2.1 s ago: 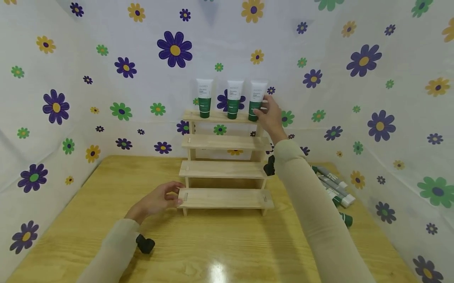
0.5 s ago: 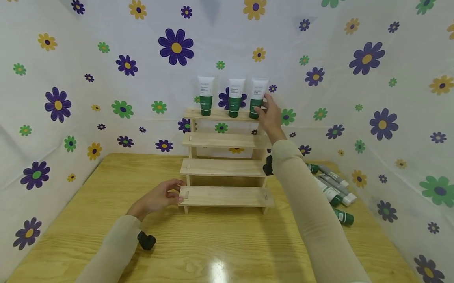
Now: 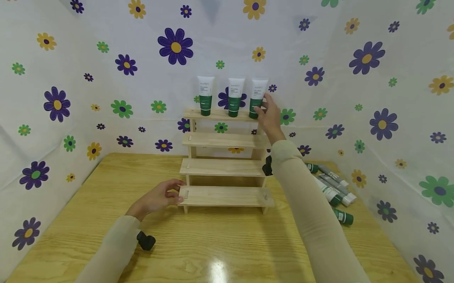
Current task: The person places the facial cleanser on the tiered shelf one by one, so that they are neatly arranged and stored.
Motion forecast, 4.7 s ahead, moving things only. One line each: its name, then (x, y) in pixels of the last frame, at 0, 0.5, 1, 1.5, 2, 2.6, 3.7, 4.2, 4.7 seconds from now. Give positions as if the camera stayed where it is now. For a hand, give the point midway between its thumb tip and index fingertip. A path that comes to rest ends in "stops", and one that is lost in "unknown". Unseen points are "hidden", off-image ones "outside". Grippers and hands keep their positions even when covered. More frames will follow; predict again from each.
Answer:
right hand: (259, 101) (259, 101) (259, 103) (259, 105) (259, 104) (263, 105) (281, 125) (291, 144) (296, 157)

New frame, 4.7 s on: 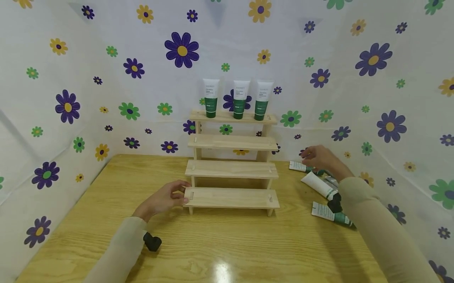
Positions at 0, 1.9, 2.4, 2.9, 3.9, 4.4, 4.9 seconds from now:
white tube with green cap: (321, 186) (321, 186) (321, 188) (322, 191) (320, 191) (316, 181) (312, 168)
right hand: (302, 159) (323, 185) unknown

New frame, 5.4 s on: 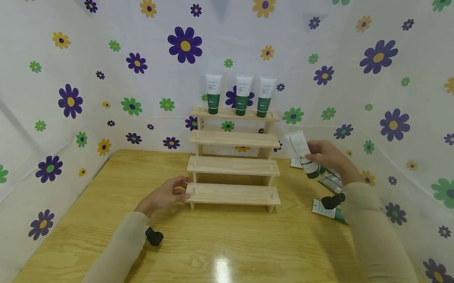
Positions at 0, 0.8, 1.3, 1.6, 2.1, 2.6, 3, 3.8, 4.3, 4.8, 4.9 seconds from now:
white tube with green cap: (303, 154) (290, 141) (275, 131) (266, 127) (256, 121) (249, 120) (245, 118) (229, 116) (223, 117) (219, 118) (219, 118)
right hand: (301, 150) (289, 138) (276, 128) (268, 125) (258, 118) (251, 117) (248, 115) (233, 113) (227, 113) (224, 114) (223, 114)

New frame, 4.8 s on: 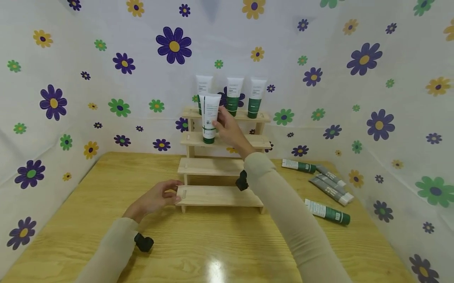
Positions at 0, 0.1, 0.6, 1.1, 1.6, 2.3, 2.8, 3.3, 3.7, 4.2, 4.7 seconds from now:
right hand: (215, 115) (214, 115) (213, 114) (211, 114) (211, 114) (211, 115) (217, 119) (231, 128) (242, 131) (259, 130) (277, 138)

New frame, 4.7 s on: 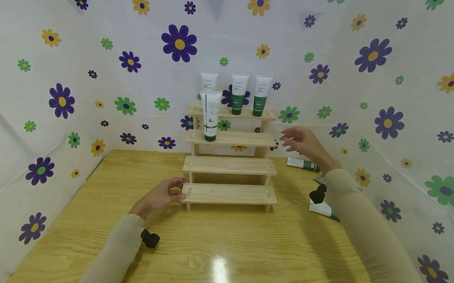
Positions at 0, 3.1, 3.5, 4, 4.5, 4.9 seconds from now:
gray tube with white cap: hidden hidden (320, 176) (307, 159) (294, 147) (284, 138)

